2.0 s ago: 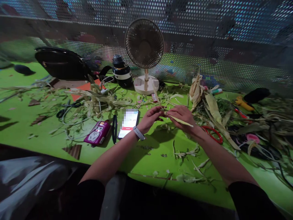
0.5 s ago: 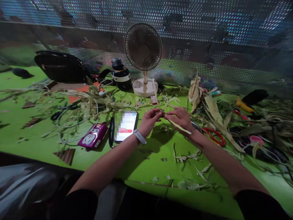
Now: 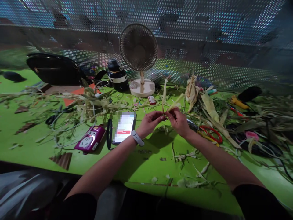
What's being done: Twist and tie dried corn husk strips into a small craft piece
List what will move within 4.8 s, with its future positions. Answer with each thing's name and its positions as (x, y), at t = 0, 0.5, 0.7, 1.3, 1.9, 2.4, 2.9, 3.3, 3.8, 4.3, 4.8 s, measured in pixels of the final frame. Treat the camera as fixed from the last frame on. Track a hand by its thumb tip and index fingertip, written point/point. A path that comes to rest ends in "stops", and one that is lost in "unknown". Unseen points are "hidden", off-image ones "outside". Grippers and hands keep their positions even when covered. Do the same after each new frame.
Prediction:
pale corn husk strips: (164, 113) (164, 111) (164, 112) (160, 114) (161, 113) (164, 113) (158, 116) (165, 114) (164, 114) (162, 116) (161, 114)
left hand: (166, 118)/(165, 115) (165, 117)/(165, 115) (165, 119)/(164, 116) (159, 113)/(157, 109) (163, 113)/(159, 114) (165, 116)/(163, 116) (160, 112)/(156, 113) (165, 118)/(166, 116) (166, 117)/(164, 112) (161, 114)/(157, 112) (163, 115)/(158, 113)
right hand: (166, 113)/(166, 114) (164, 112)/(171, 101) (166, 111)/(171, 103) (160, 118)/(159, 117) (163, 115)/(162, 120) (166, 111)/(166, 118) (162, 119)/(161, 119) (168, 111)/(166, 112) (165, 113)/(164, 114) (167, 119)/(165, 116) (166, 118)/(168, 123)

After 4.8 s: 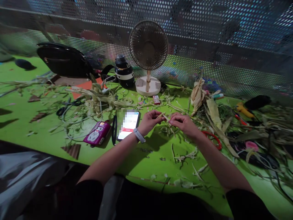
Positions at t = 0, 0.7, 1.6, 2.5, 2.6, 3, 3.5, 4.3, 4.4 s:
pale corn husk strips: (165, 117) (166, 117) (168, 118) (178, 139) (178, 139) (175, 135) (169, 121) (165, 115) (166, 116)
left hand: (167, 119)/(162, 116) (168, 120)/(163, 116) (170, 123)/(166, 119) (180, 143)/(178, 148) (181, 143)/(181, 148) (178, 131)/(180, 141) (171, 119)/(169, 121) (165, 113)/(166, 117) (168, 116)/(166, 120)
right hand: (169, 122)/(171, 126) (170, 123)/(171, 126) (169, 119)/(172, 117) (169, 115)/(170, 120) (170, 113)/(171, 119) (168, 113)/(168, 118) (172, 113)/(173, 117) (171, 116)/(169, 116) (170, 115)/(169, 117)

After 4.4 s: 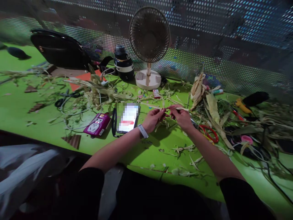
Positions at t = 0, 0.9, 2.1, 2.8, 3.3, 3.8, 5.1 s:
pale corn husk strips: (166, 109) (162, 110) (170, 114) (164, 111) (169, 116) (167, 115) (169, 117)
left hand: (167, 109)/(166, 113) (164, 106)/(165, 108) (172, 115)/(170, 120) (166, 109)/(162, 116) (172, 120)/(171, 123) (168, 109)/(170, 115) (172, 115)/(170, 122)
right hand: (170, 107)/(169, 110) (162, 115)/(163, 121) (176, 102)/(172, 110) (167, 114)/(169, 120) (168, 109)/(166, 110) (172, 109)/(175, 118) (173, 107)/(177, 112)

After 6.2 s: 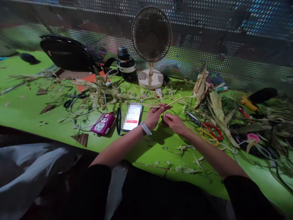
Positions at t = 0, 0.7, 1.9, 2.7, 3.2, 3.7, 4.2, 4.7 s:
pale corn husk strips: (164, 107) (164, 109) (170, 111) (168, 111) (171, 110) (174, 113) (170, 109) (171, 109)
left hand: (167, 106)/(169, 107) (169, 106)/(169, 108) (169, 107)/(167, 109) (171, 109)/(169, 110) (172, 113)/(170, 114) (174, 114)/(172, 116) (170, 109)/(167, 111) (172, 112)/(168, 115)
right hand: (161, 117)/(165, 123) (163, 120)/(165, 123) (174, 115)/(172, 118) (167, 120)/(165, 121) (176, 113)/(174, 113) (176, 112)/(175, 114) (173, 114)/(179, 103) (174, 118)/(171, 116)

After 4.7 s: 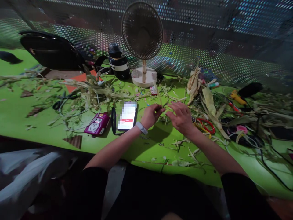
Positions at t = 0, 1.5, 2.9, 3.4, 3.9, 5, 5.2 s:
pale corn husk strips: (165, 106) (164, 108) (170, 111) (169, 114) (168, 113) (171, 121) (174, 125)
left hand: (166, 109)/(163, 112) (162, 103)/(158, 104) (170, 115)/(167, 116) (168, 113)/(166, 114) (170, 114)/(167, 114) (173, 126)/(171, 125) (174, 128)/(170, 130)
right hand: (168, 115)/(165, 114) (170, 113)/(169, 115) (173, 107)/(173, 108) (175, 115)/(175, 114) (172, 115)/(173, 117) (168, 116)/(168, 116) (168, 115)/(170, 116)

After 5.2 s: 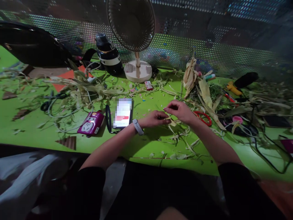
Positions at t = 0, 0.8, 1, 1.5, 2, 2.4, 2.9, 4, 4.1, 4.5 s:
pale corn husk strips: (170, 120) (171, 114) (166, 108) (167, 109) (158, 103) (154, 104) (163, 105) (171, 116) (168, 115) (171, 120)
left hand: (171, 123)/(167, 125) (172, 114)/(168, 119) (169, 108)/(166, 111) (170, 112)/(168, 115) (162, 103)/(162, 103) (159, 100)/(159, 101) (166, 107)/(164, 106) (172, 120)/(174, 122) (173, 119)/(175, 122) (175, 122)/(177, 127)
right hand: (164, 110)/(166, 111) (178, 91)/(178, 96) (177, 93)/(172, 103) (171, 96)/(170, 101) (157, 117)/(156, 117) (157, 117)/(160, 121) (166, 103)/(168, 110) (164, 111)/(162, 110) (164, 108)/(164, 111) (165, 106)/(167, 110)

